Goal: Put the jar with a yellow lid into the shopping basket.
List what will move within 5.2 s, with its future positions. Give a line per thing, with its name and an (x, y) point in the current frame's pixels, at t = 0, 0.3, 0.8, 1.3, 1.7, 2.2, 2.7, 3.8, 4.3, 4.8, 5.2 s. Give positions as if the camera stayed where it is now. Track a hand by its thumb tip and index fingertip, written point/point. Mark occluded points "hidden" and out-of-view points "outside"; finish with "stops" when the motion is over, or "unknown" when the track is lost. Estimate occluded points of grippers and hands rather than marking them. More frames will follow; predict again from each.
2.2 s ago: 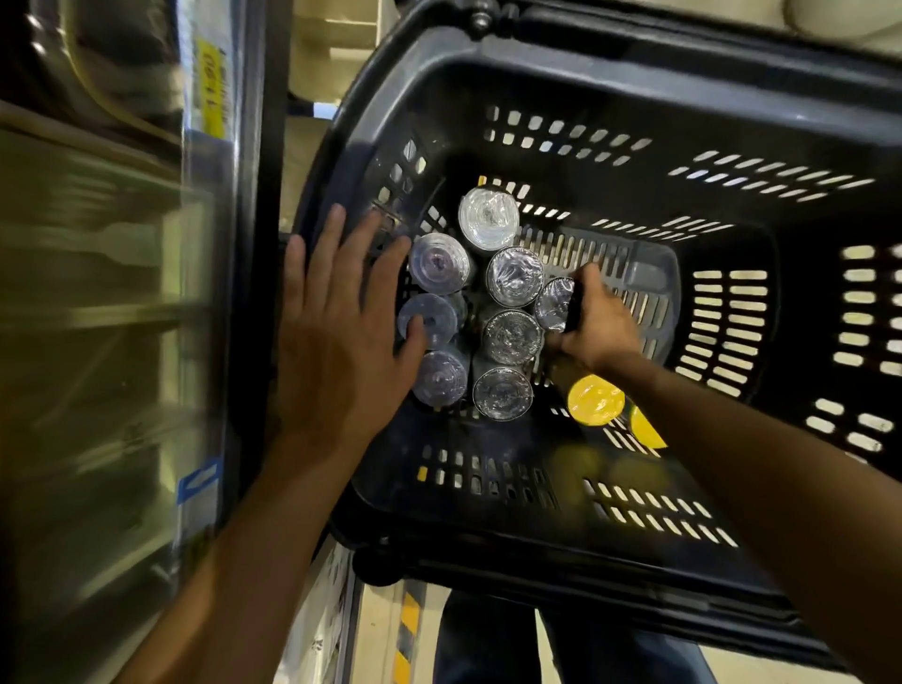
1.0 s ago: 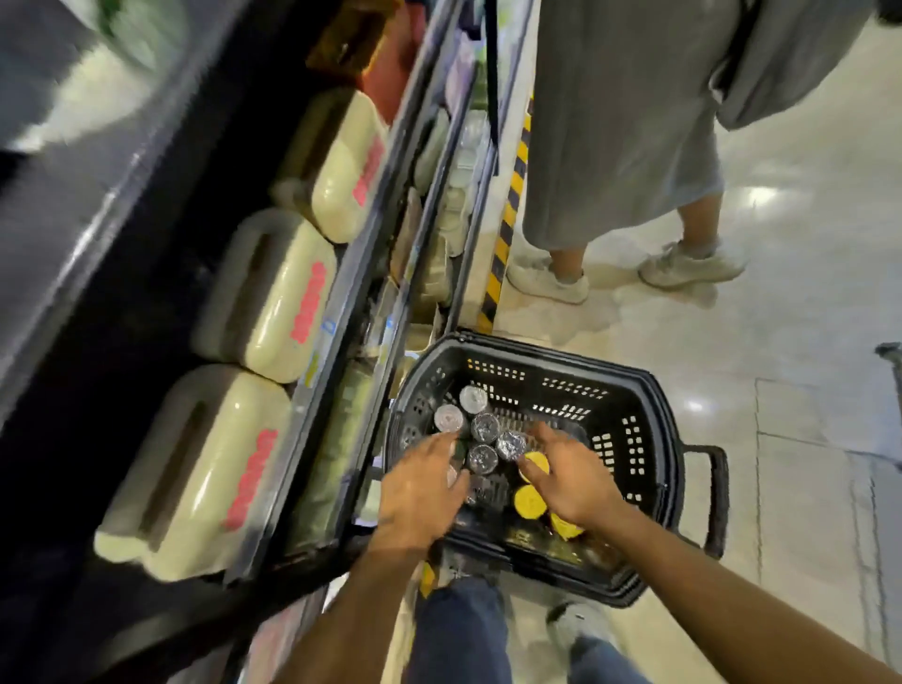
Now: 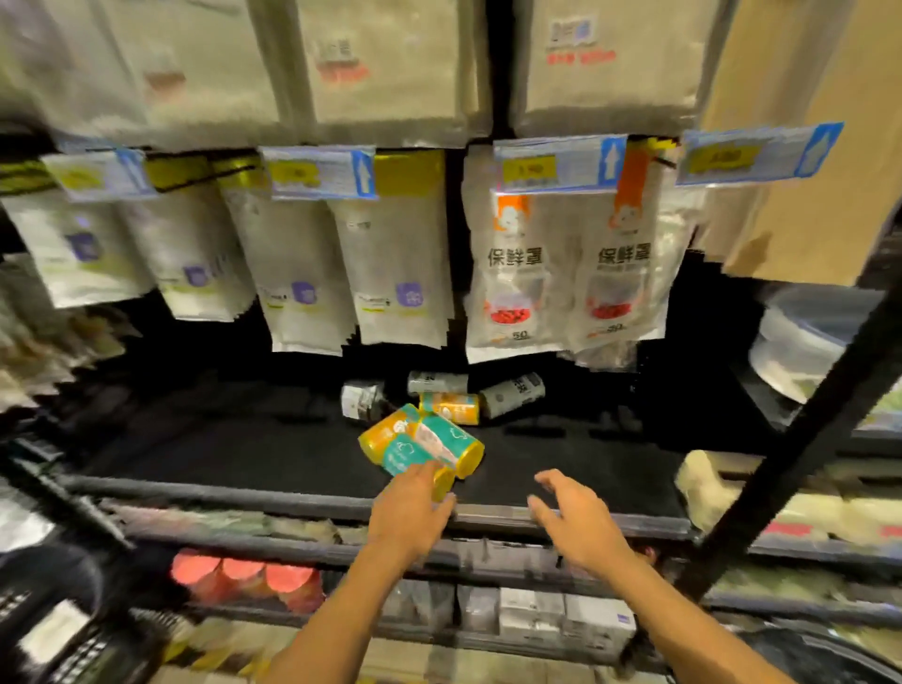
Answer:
teal jar with yellow lid: (414, 463) (414, 463) (420, 468) (418, 467) (424, 447) (548, 509) outside outside outside outside outside
teal jar with yellow lid: (448, 443) (448, 443) (447, 438) (448, 438) (495, 458) (630, 580) outside outside outside outside outside
left hand: (455, 487)/(441, 453) (390, 454)/(377, 431) (417, 445)/(389, 457) (422, 440)/(390, 466) (447, 444)/(414, 428) (566, 536)/(554, 463) outside outside outside outside outside
right hand: (528, 493)/(534, 471) (449, 455)/(460, 445) (447, 455)/(479, 429) (449, 459)/(473, 437) (485, 458)/(515, 427) (610, 563)/(690, 539) outside outside outside outside outside

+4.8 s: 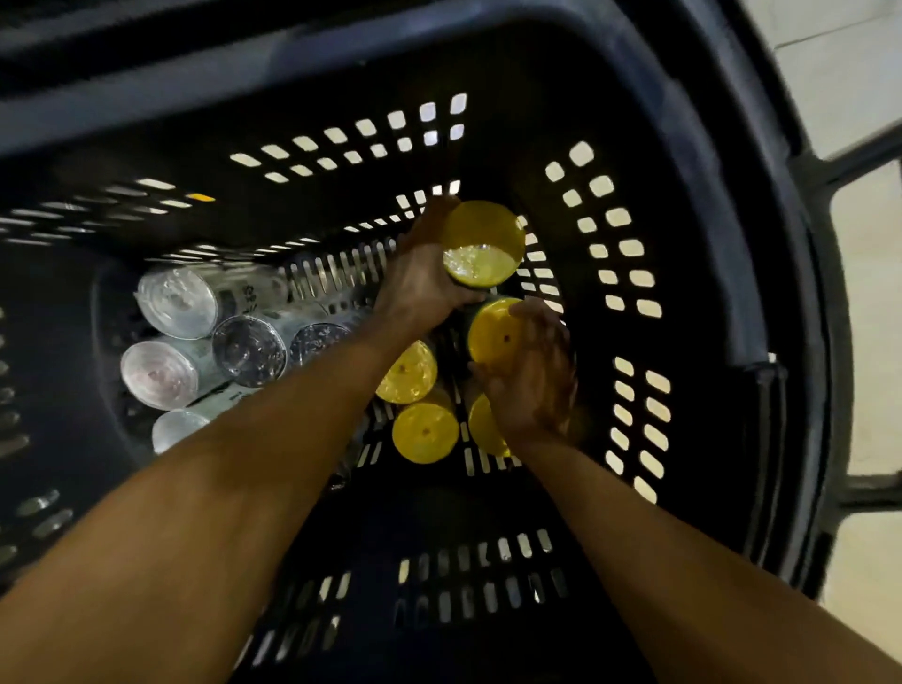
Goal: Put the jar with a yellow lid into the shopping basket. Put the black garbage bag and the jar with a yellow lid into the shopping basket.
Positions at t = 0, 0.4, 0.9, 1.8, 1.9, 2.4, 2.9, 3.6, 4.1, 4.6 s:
teal jar with yellow lid: (481, 245) (484, 262) stops
teal jar with yellow lid: (496, 333) (500, 336) (500, 333) (507, 352) stops
left hand: (491, 293)/(455, 251) (487, 309)/(469, 223) (486, 277)/(463, 230) unknown
right hand: (474, 357)/(517, 294) (470, 360)/(531, 289) (467, 349)/(544, 299) unknown

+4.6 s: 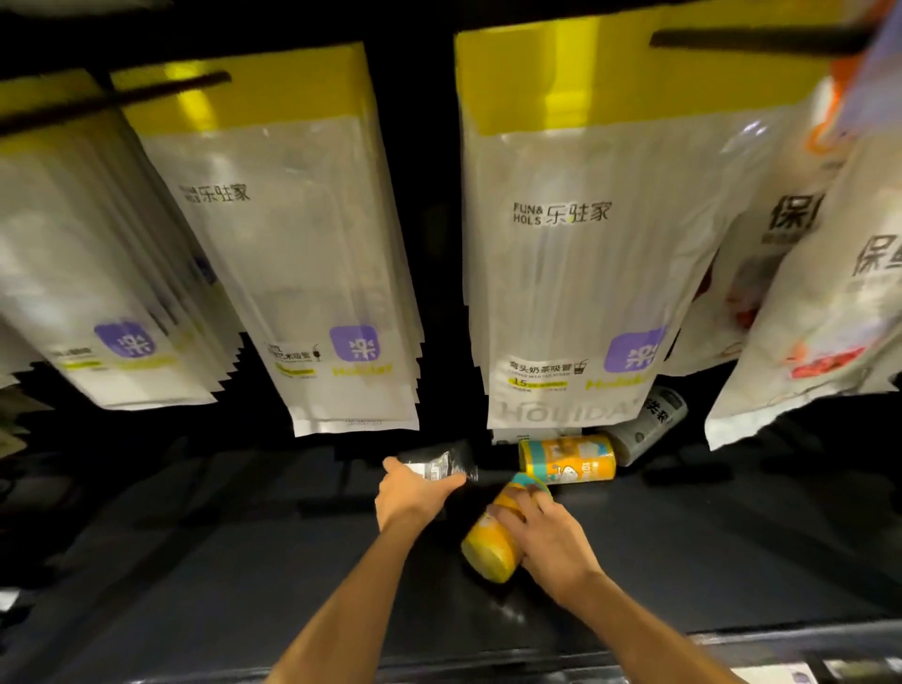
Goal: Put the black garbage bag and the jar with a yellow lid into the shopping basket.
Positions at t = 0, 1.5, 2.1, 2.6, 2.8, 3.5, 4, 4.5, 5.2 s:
black garbage bag roll: (437, 468) outside outside outside outside outside outside outside outside
orange jar with yellow lid: (503, 529) hidden outside outside outside outside outside outside outside
left hand: (462, 474)/(393, 463) outside outside outside outside outside outside outside outside

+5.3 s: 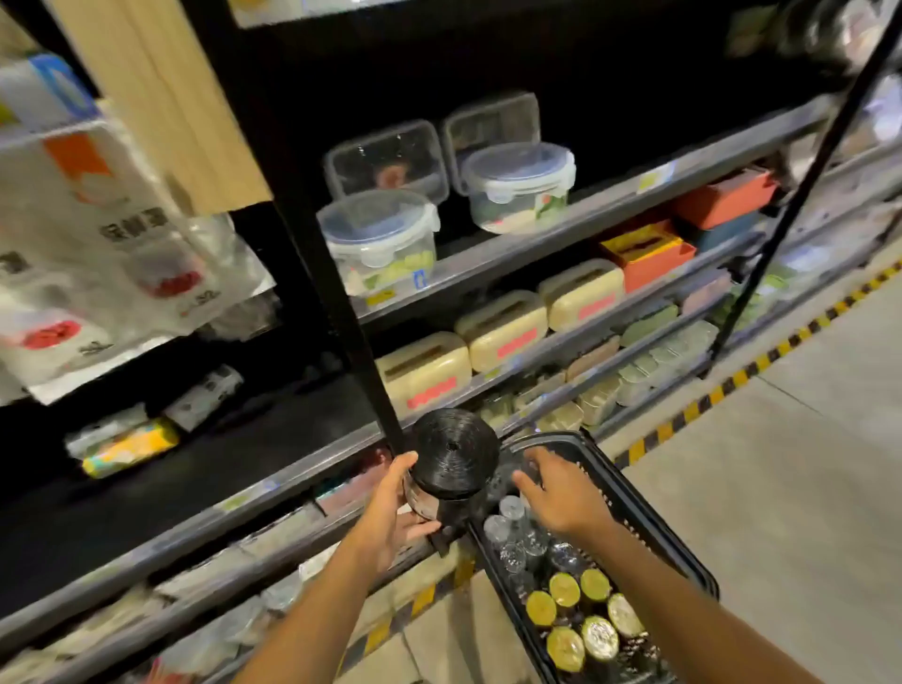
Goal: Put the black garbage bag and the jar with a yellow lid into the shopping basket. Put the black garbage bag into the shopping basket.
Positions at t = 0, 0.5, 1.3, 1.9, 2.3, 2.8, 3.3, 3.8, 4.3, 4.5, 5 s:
black garbage bag roll: (450, 463) outside hidden hidden outside outside outside outside outside stops
left hand: (417, 458)/(422, 467) outside unknown
right hand: (511, 466)/(523, 445) outside outside outside outside outside outside outside outside outside outside

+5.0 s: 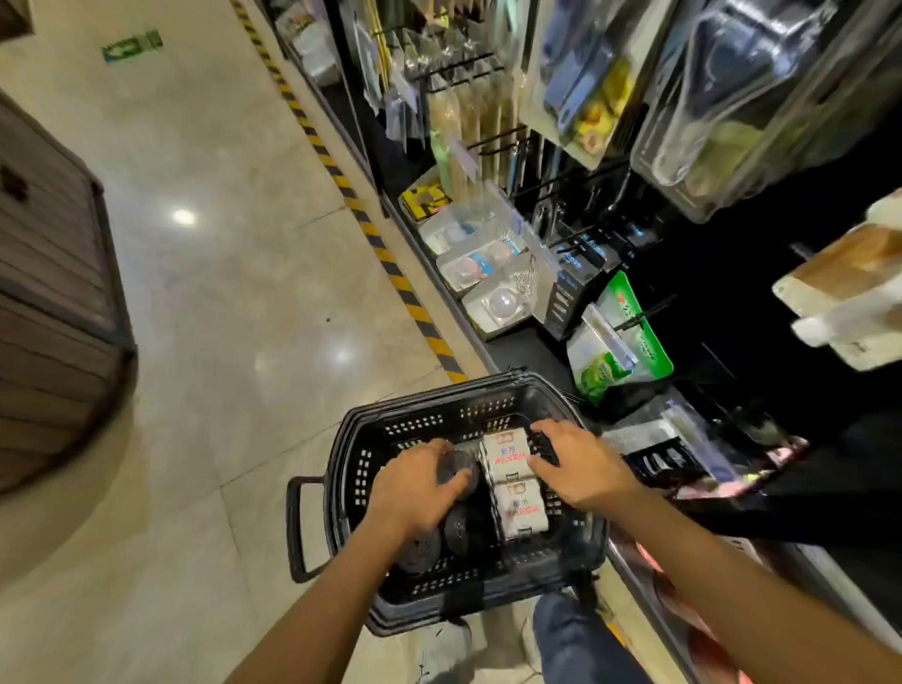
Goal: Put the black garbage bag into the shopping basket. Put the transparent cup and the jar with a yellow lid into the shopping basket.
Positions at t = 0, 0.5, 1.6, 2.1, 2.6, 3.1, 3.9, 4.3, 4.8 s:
left hand: (469, 465)/(451, 440) (706, 624)/(681, 536) unknown
right hand: (526, 450)/(530, 416) (757, 666)/(769, 617) unknown

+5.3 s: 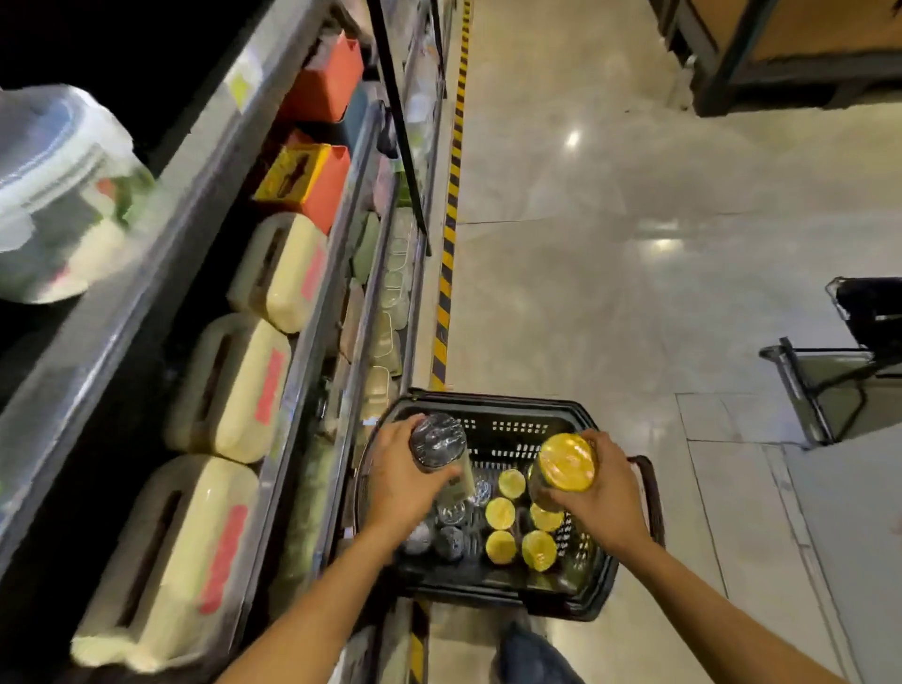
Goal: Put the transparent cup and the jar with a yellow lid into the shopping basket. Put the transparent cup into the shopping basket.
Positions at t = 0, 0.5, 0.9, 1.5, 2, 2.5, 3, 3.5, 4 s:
orange jar with yellow lid: (562, 470) (525, 433) (513, 444) (508, 452) (502, 456) stops
transparent cup with grey label: (443, 451) (460, 434) (473, 444) (473, 457) stops
left hand: (463, 462)/(426, 411) (470, 451)/(449, 420) (482, 460)/(464, 432) (479, 470)/(464, 444) (484, 472)/(459, 451) (486, 468)/(461, 454) (469, 464)/(458, 449) (467, 432)/(456, 420) (376, 539)/(351, 526)
right hand: (531, 487)/(566, 439) (520, 455)/(536, 423) (509, 462)/(521, 433) (507, 471)/(517, 440) (499, 470)/(513, 444) (494, 470)/(514, 448) (506, 466)/(518, 450) (488, 423)/(501, 412) (420, 512)/(422, 470)

